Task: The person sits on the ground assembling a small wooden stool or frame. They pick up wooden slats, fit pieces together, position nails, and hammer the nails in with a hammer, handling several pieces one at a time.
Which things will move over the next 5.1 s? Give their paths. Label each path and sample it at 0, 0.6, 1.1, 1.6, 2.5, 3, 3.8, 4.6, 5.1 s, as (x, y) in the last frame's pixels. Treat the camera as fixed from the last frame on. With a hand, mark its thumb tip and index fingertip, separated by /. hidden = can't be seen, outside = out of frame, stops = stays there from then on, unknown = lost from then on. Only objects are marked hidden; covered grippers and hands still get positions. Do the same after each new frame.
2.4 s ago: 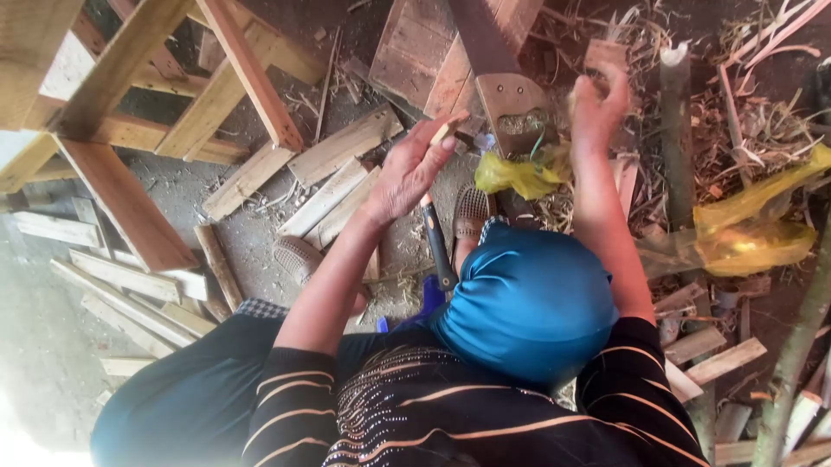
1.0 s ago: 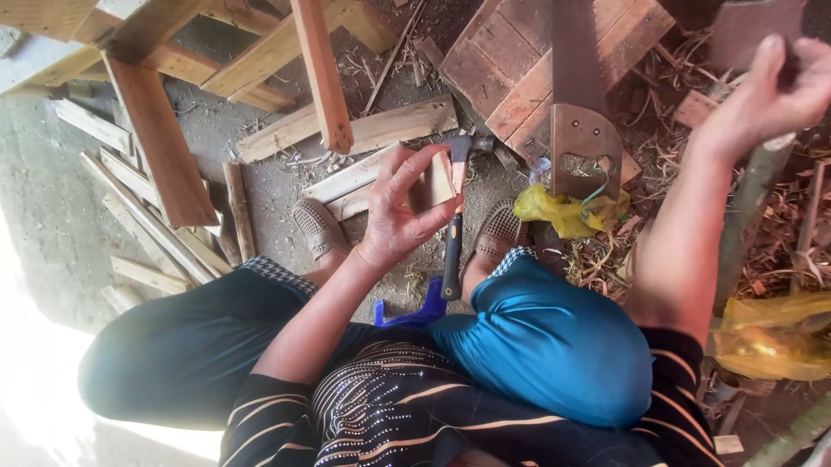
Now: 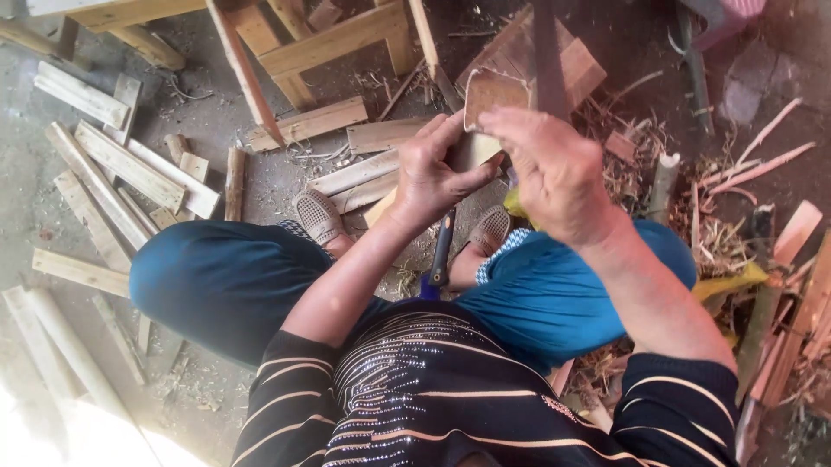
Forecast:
square of brown sandpaper: (496, 96) (454, 94) (529, 75) (585, 61) stops
flat pale wooden slat: (478, 148) (427, 67) (344, 134) (347, 109) (397, 116) (405, 103) (407, 105) (415, 106) (419, 99)
left hand: (501, 164)/(480, 110) (452, 91)/(413, 34) (351, 12)/(329, 8) (248, 84)/(274, 76) (310, 118)/(324, 120) (323, 133)/(311, 119) (314, 140)/(315, 118) (314, 119)/(324, 109) (316, 108)/(315, 96)
right hand: (510, 129)/(480, 121) (482, 125)/(448, 112) (483, 67)/(464, 55) (481, 85)/(478, 68) (487, 100)/(481, 94) (486, 89)/(494, 75) (487, 82)/(484, 51) (494, 79)/(484, 49) (498, 76)/(493, 42)

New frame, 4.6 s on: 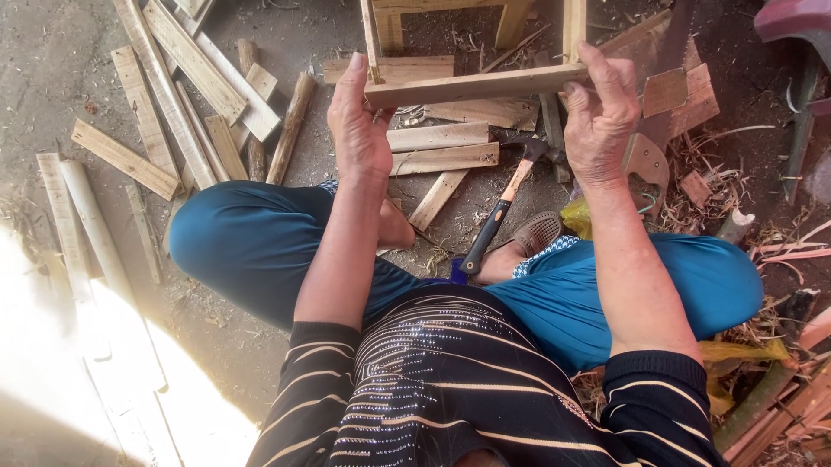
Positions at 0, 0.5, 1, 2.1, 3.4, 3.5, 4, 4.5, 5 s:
flat pale wooden slat: (475, 86) (483, 80) (480, 81) (489, 85) (499, 65) (498, 65) (500, 63) (513, 69) (515, 64)
wooden stool frame with long legs: (370, 36) (370, 36) (370, 36) (370, 36) (370, 36) (370, 36) (370, 36) (382, 3) (379, 10)
left hand: (358, 69)/(366, 58) (364, 58)/(360, 39) (363, 62)/(372, 47) (389, 77)/(370, 46) (411, 87)/(385, 36) (410, 86)/(384, 38) (410, 87)/(381, 43) (402, 85)/(380, 37) (380, 72)/(376, 37)
right hand: (569, 80)/(577, 45) (575, 78)/(590, 41) (567, 78)/(585, 47) (574, 73)/(595, 48) (602, 64)/(619, 43) (600, 64)/(615, 43) (601, 60)/(615, 29) (623, 63)/(616, 46) (620, 63)/(637, 29)

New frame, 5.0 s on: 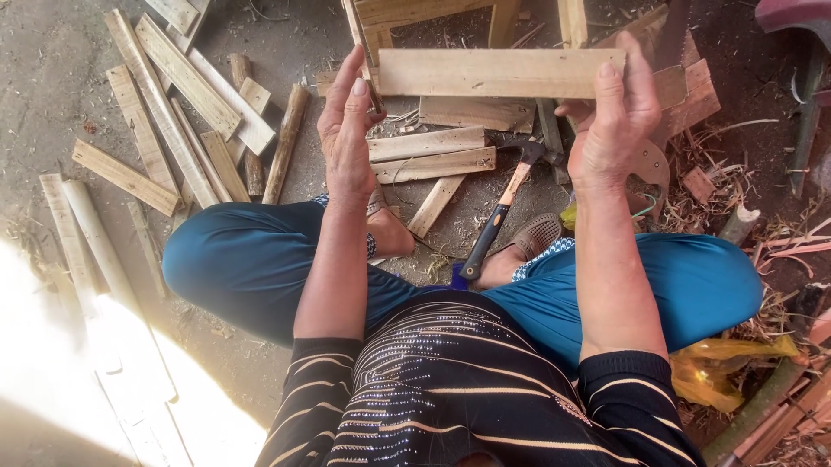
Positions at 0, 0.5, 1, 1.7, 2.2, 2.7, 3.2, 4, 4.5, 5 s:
flat pale wooden slat: (500, 73) (492, 80) (494, 72) (484, 77) (488, 81) (469, 90) (464, 88) (459, 84) (468, 72) (471, 66)
wooden stool frame with long legs: (356, 34) (356, 34) (356, 35) (349, 37) (351, 41) (341, 44) (341, 44) (336, 43) (340, 47) (339, 52)
left hand: (364, 90)/(358, 55) (368, 89)/(356, 53) (379, 99)/(352, 52) (370, 90)/(341, 54) (373, 93)/(344, 56) (361, 91)/(336, 57) (364, 94)/(334, 56) (351, 96)/(326, 57) (362, 91)/(331, 57) (408, 99)/(332, 56)
right hand: (606, 69)/(622, 33) (595, 76)/(611, 45) (603, 69)/(616, 28) (594, 72)/(614, 21) (588, 90)/(607, 51) (564, 88)/(564, 61) (558, 89)/(583, 52) (548, 87)/(592, 37) (562, 63)/(589, 27) (574, 54)/(596, 21)

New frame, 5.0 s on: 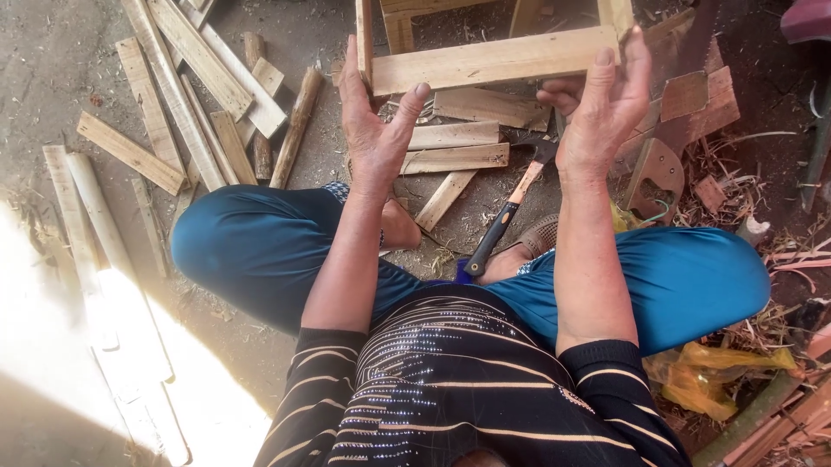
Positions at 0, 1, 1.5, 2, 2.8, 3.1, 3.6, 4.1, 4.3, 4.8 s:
flat pale wooden slat: (493, 60) (489, 58) (469, 66) (450, 70) (431, 84) (394, 133) stops
short pale wooden slat: (448, 135) (448, 135) (448, 135) (435, 156) (381, 159) (389, 135) (390, 133) (373, 127) (374, 122) (387, 119)
wooden stool frame with long legs: (364, 36) (362, 46) (362, 56) (357, 46) (361, 46) (365, 46) stops
left hand: (428, 90)/(353, 41) (399, 80)/(345, 37) (366, 73)/(353, 35) (350, 76)/(346, 33) (352, 72)/(349, 32) (364, 72)/(353, 36) (359, 74)/(351, 39) (356, 75)/(357, 47) (358, 77)/(360, 48) (377, 81)/(361, 50)
right hand: (605, 54)/(629, 21) (612, 76)/(652, 44) (431, 150)/(430, 120) (435, 159)/(440, 134) (424, 133)/(400, 99) (430, 130)/(420, 84) (437, 104)/(415, 94) (392, 119)/(397, 99) (392, 120)/(394, 103) (397, 124)/(412, 109)

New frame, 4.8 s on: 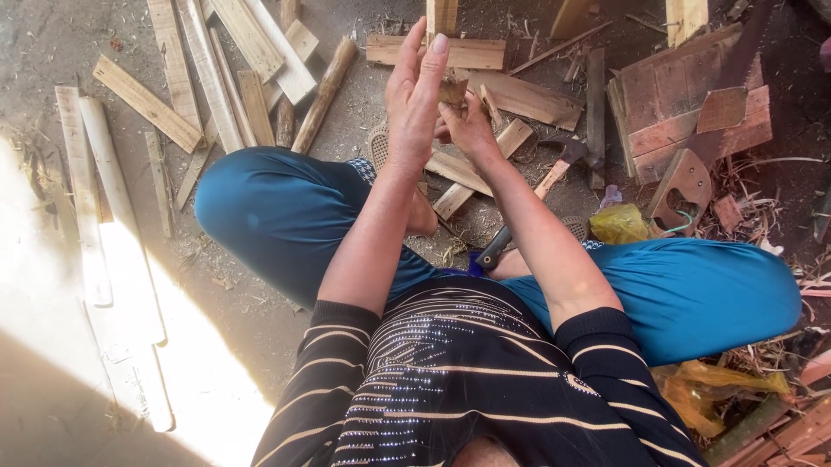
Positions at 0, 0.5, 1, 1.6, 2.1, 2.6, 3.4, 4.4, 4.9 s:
flat pale wooden slat: (490, 104) (490, 104) (490, 104) (490, 104) (497, 117) (524, 153) (488, 184) stops
short pale wooden slat: (452, 93) (458, 98) (451, 83) (447, 84) (440, 82) (446, 80) (453, 95) (467, 100) (470, 107)
wooden stool frame with long legs: (432, 21) (435, 32) (432, 35) (436, 36) (431, 38) (432, 37) (422, 33) (439, 62) (443, 58)
left hand: (439, 55)/(423, 20) (462, 72)/(424, 25) (453, 93)/(421, 25) (456, 86)/(436, 45) (449, 87)/(436, 65) (455, 85)/(442, 61) (455, 86)/(448, 61) (467, 101)/(462, 75) (452, 90)/(455, 93)
right hand: (439, 106)/(455, 94) (444, 90)/(438, 90) (442, 98)/(440, 96) (439, 100)/(439, 101) (457, 121)/(452, 99) (536, 126)/(496, 136) (663, 8)/(647, 6) (660, 33)/(653, 30) (662, 33)/(658, 23)

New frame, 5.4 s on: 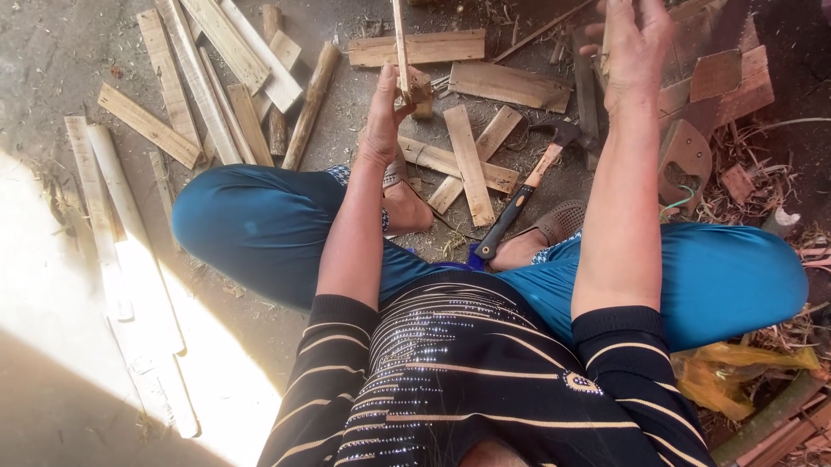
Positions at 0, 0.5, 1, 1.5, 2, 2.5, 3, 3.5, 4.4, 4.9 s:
left hand: (388, 74)/(418, 72) (415, 100)/(418, 58) (428, 86)/(425, 88) (429, 84)/(426, 91) (425, 98)/(427, 83) (436, 102)/(424, 78) (437, 105)/(428, 88) (438, 104)/(428, 82) (433, 100)/(428, 83) (439, 103)/(428, 78)
right hand: outside (610, 0)/outside (601, 14)/outside outside (378, 89)/(406, 22) (393, 87)/(408, 11) (401, 97)/(413, 20) (400, 97)/(411, 22) (399, 93)/(415, 26) (414, 69)/(417, 33)

